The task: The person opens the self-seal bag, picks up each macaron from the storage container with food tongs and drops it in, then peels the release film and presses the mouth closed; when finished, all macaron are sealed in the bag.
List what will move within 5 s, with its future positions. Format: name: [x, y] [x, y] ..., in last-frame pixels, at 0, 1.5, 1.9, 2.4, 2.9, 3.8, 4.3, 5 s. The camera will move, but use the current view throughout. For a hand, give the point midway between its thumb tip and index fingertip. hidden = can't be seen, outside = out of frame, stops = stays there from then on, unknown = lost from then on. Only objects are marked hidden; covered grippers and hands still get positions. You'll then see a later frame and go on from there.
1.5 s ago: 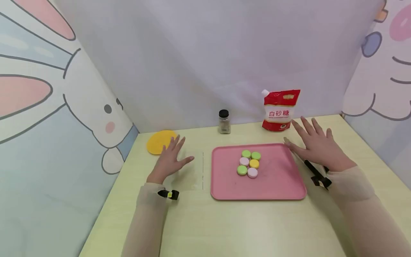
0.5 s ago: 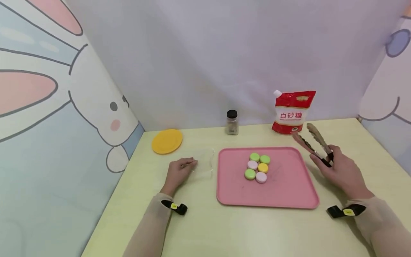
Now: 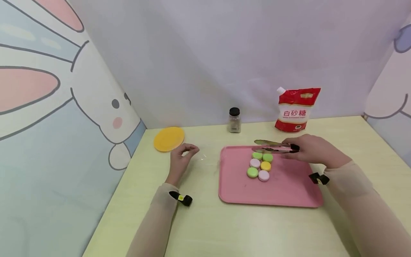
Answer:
metal food tongs: [277, 147] [238, 150] [229, 160] [223, 164] [223, 168] [225, 165] [276, 152] [299, 162]
clear self-seal bag: [204, 158] [203, 157] [199, 158] [206, 161] [206, 167] [214, 165] [218, 166] [220, 165]
green macaron: [258, 155] [221, 152] [216, 162] [211, 167] [209, 172] hidden hidden hidden
left hand: [196, 150] [208, 154] [205, 154] [213, 161] stops
right hand: [287, 156] [247, 156] [239, 165] [231, 167] [230, 170] [225, 166] [281, 159] [308, 169]

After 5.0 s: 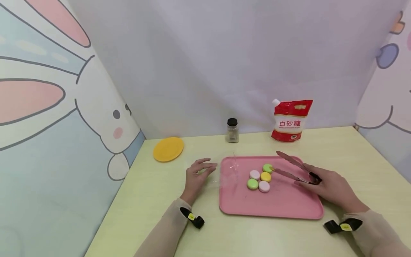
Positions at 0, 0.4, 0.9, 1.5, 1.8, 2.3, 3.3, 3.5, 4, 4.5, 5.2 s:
metal food tongs: [295, 169] [295, 171] [295, 170] [295, 172] [293, 173] [291, 174] [288, 171] [289, 170] [289, 169] [289, 170] [240, 162]
green macaron: [268, 168] [268, 168] [268, 168] [268, 168] [268, 168] [268, 168] [269, 161] [270, 161] [270, 159] [270, 159] [223, 161]
right hand: [304, 176] [303, 178] [304, 178] [305, 180] [303, 180] [297, 182] [297, 180] [298, 178] [297, 178] [298, 178] [245, 169]

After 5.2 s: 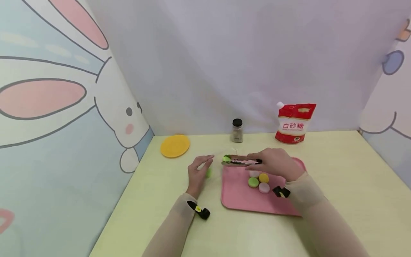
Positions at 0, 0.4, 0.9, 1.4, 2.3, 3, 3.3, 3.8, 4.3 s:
metal food tongs: [243, 161] [229, 160] [231, 159] [254, 156] [286, 185] [287, 191] stops
green macaron: [227, 159] [216, 159] [217, 169] stops
right hand: [247, 167] [233, 166] [234, 165] [259, 164] [292, 192] [296, 199] stops

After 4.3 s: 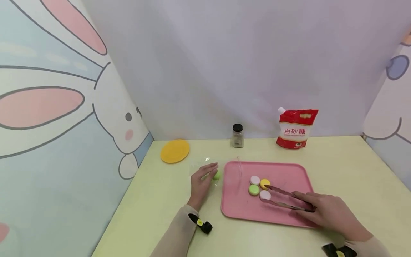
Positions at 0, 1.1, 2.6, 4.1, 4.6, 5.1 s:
metal food tongs: [288, 199] [287, 198] [242, 171] [234, 172] [247, 173] [291, 185]
pale purple macaron: [265, 195] [266, 193] [228, 165] [220, 167] [225, 180] [225, 180]
right hand: [296, 207] [295, 207] [247, 182] [239, 180] [248, 177] [299, 200]

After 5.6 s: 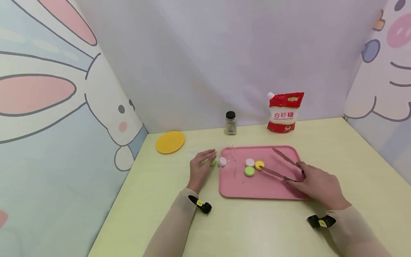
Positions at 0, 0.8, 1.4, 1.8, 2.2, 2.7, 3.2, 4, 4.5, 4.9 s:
metal food tongs: [283, 165] [280, 165] [265, 164] [231, 158] [228, 161] [257, 158] [283, 161] [275, 166] [268, 172] [262, 176]
yellow macaron: [259, 165] [264, 154] [246, 155] [216, 154] [215, 157] [214, 168] stops
right hand: [294, 177] [289, 178] [272, 175] [241, 169] [237, 171] [264, 162] [291, 170] [281, 177] [278, 184] [273, 186]

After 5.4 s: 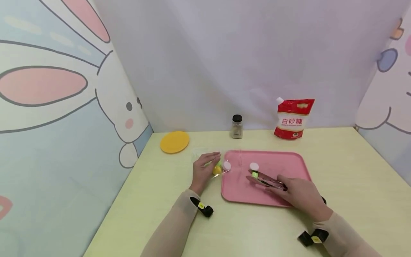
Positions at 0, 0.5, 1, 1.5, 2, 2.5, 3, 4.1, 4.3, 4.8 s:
metal food tongs: [268, 181] [268, 178] [268, 177] [250, 165] [233, 158] [239, 158] [275, 174] [275, 171] [275, 170] [273, 172]
green macaron: [255, 175] [255, 173] [255, 171] [238, 160] [222, 154] hidden hidden hidden hidden hidden
right hand: [278, 192] [277, 192] [277, 190] [258, 176] [239, 167] [249, 170] [285, 189] [285, 185] stops

